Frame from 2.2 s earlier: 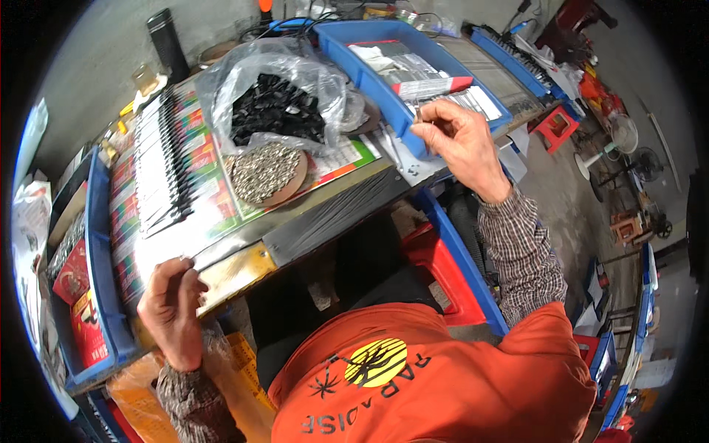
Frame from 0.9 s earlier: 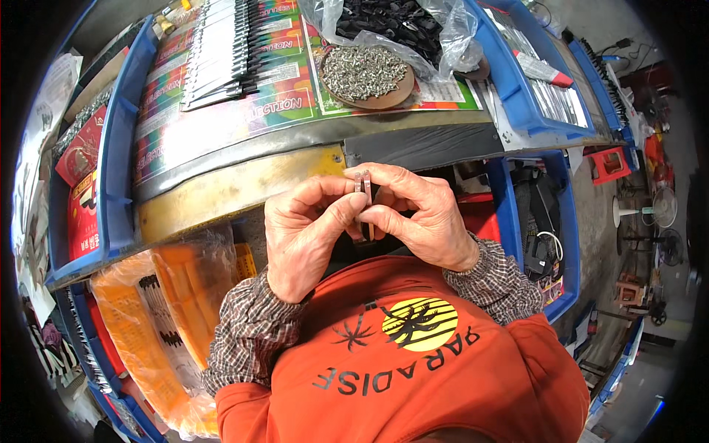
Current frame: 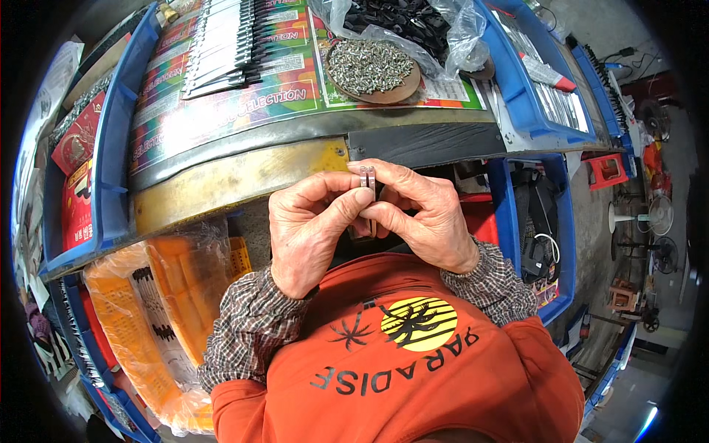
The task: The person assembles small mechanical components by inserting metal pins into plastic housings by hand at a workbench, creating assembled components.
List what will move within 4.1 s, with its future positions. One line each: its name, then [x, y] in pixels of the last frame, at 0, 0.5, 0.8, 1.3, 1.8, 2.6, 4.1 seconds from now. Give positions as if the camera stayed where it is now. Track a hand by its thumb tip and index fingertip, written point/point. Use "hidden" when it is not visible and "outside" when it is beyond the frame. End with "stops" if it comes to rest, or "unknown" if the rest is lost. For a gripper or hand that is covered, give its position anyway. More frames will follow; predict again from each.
slim metal compass leg: [364, 185] [362, 179] [366, 200] [374, 189] [356, 185] [317, 166] [353, 205]
slim metal compass leg: [372, 195] [370, 190] [371, 203] [378, 192] [360, 189] [321, 170] [354, 210]
left hand: [362, 193]/[368, 184] [362, 187]/[366, 181] [366, 199]/[373, 197] [376, 206]/[374, 191] [358, 194]/[359, 181] [314, 176]/[315, 162] [357, 210]/[360, 198]
right hand: [367, 210]/[357, 162] [365, 204]/[355, 157] [375, 202]/[361, 168] [386, 190]/[381, 179] [393, 158]/[387, 145] [416, 25]/[426, 26] [412, 167]/[401, 161]

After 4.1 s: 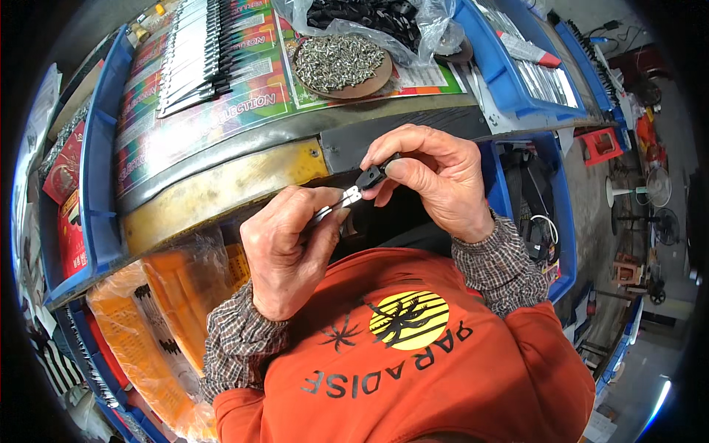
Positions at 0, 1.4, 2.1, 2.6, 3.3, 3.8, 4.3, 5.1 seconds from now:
black plastic housing: [372, 176] [362, 226] [362, 241] [362, 242] [362, 234] [351, 203] [314, 189] [317, 192]
left hand: [335, 211]/[336, 199] [347, 239]/[348, 227] [351, 252]/[349, 242] [350, 252]/[348, 242] [347, 243]/[348, 233] [336, 218]/[333, 204] [300, 209]/[295, 195] [305, 207]/[298, 196]
right hand: [386, 162]/[373, 157] [362, 235]/[358, 215] [366, 245]/[362, 234] [364, 245]/[361, 236] [365, 238]/[360, 227] [382, 159]/[383, 140] [375, 105]/[376, 75] [380, 95]/[382, 83]

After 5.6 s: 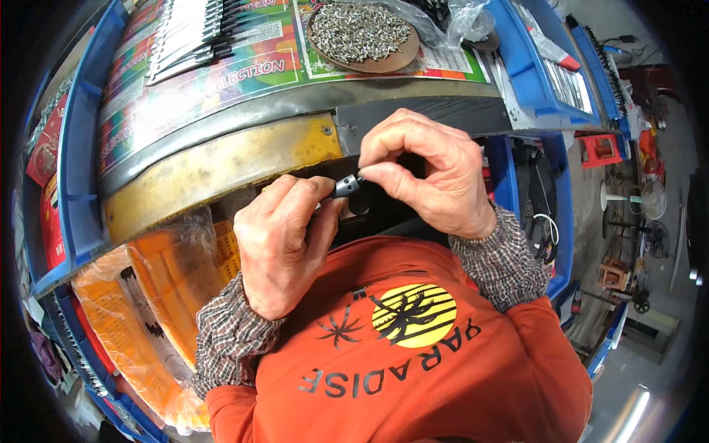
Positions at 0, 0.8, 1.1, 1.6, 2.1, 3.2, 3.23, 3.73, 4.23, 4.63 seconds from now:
black plastic housing: [347, 186] [348, 193] [348, 196] [332, 169] [324, 171] [336, 184] [336, 185] [335, 188] [341, 185] [353, 177]
left hand: [331, 205]/[326, 189] [336, 211]/[337, 194] [336, 209]/[338, 192] [315, 191]/[315, 172] [308, 191]/[306, 174] [323, 197]/[319, 185] [325, 198]/[320, 186] [327, 205]/[325, 190] [329, 203]/[329, 185] [335, 197]/[338, 182]
right hand: [369, 169]/[372, 160] [358, 191]/[361, 177] [361, 203]/[359, 190] [398, 82]/[407, 64] [379, 80]/[397, 56] [353, 180]/[362, 167] [352, 182]/[362, 168] [350, 195]/[351, 184] [351, 199]/[353, 179] [346, 181]/[345, 179]

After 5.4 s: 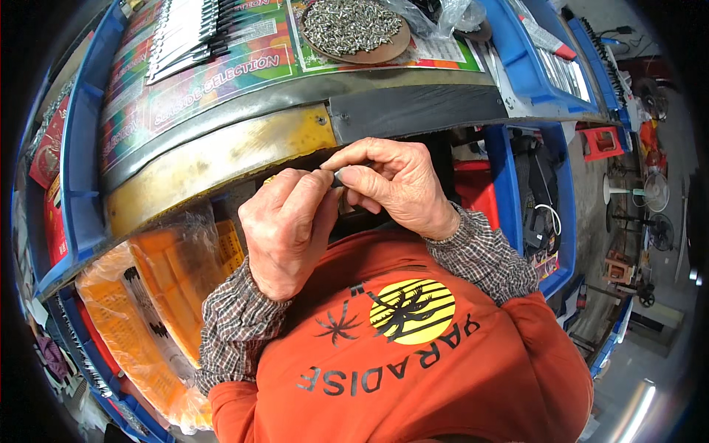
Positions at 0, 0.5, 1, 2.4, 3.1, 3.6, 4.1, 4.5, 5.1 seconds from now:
black plastic housing: [339, 177] [345, 178] [339, 179] outside outside outside hidden hidden hidden
left hand: [329, 195]/[329, 178] [328, 194]/[325, 179] [331, 194]/[329, 179] outside outside outside outside outside [71, 180]/[68, 179]
right hand: [339, 171]/[326, 166] [347, 177]/[333, 171] [339, 170]/[330, 168] [372, 157]/[369, 129] [377, 178]/[374, 141] [378, 180]/[374, 144] [376, 170]/[374, 140] [379, 145]/[380, 128] [382, 121]/[378, 111]

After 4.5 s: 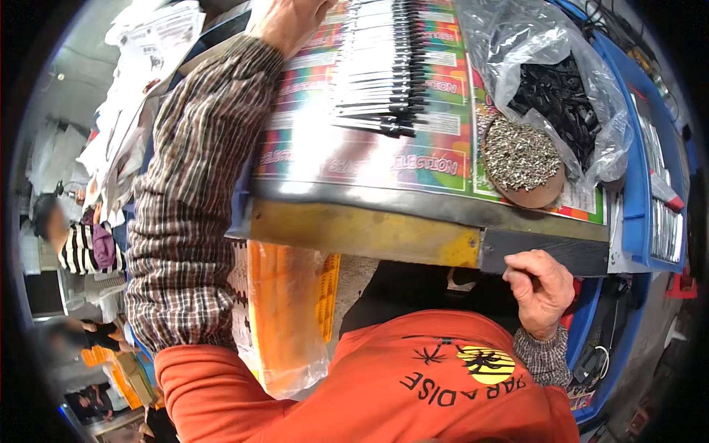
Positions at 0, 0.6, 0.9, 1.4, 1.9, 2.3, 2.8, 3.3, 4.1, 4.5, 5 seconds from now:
slim metal compass leg: hidden hidden hidden hidden [189, 118] [206, 107] [292, 123] [328, 145] [405, 193] [485, 264] [490, 283]
slim metal compass leg: hidden hidden hidden hidden hidden hidden hidden hidden [663, 226] [563, 284] [495, 286]
left hand: [326, 10]/[319, 6] [212, 148]/[208, 146] [218, 144]/[215, 144] [204, 133]/[199, 132] [186, 121]/[185, 121] [204, 123]/[201, 113] [286, 141]/[287, 129] [322, 161]/[322, 152] [397, 214]/[403, 205] [480, 279]/[484, 266] [491, 289]/[495, 278]
right hand: [504, 270]/[511, 259] [514, 250]/[515, 240] [518, 249]/[517, 239] [530, 253]/[531, 245] [636, 263]/[640, 256] [662, 210]/[662, 204] [652, 204]/[650, 184] [652, 201]/[653, 189] [658, 235]/[660, 233] [551, 295]/[555, 271] [486, 299]/[496, 254]

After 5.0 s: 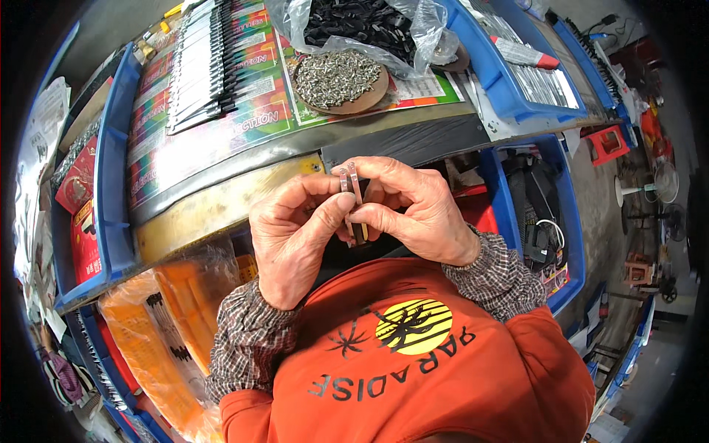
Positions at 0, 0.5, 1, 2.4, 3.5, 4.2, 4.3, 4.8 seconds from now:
slim metal compass leg: [346, 193] [347, 190] [349, 193] [355, 191] [306, 181] [329, 197] [334, 201] [340, 213]
slim metal compass leg: [358, 197] [358, 199] [359, 201] [358, 194] [310, 184] [331, 200] [336, 204] [342, 217]
black plastic housing: hidden hidden hidden hidden hidden [401, 133] [396, 155] [370, 187]
left hand: [349, 197]/[350, 187] [348, 198]/[351, 186] [349, 202]/[352, 190] [360, 207]/[351, 189] [302, 192]/[300, 179] [328, 205]/[328, 192] [334, 207]/[334, 195] [340, 221]/[340, 210]
right hand: [357, 214]/[341, 166] [353, 216]/[340, 166] [354, 219]/[341, 169] [369, 189]/[363, 176] [384, 37]/[393, 36] [397, 142]/[393, 119] [390, 171]/[384, 145] [380, 192]/[367, 173]

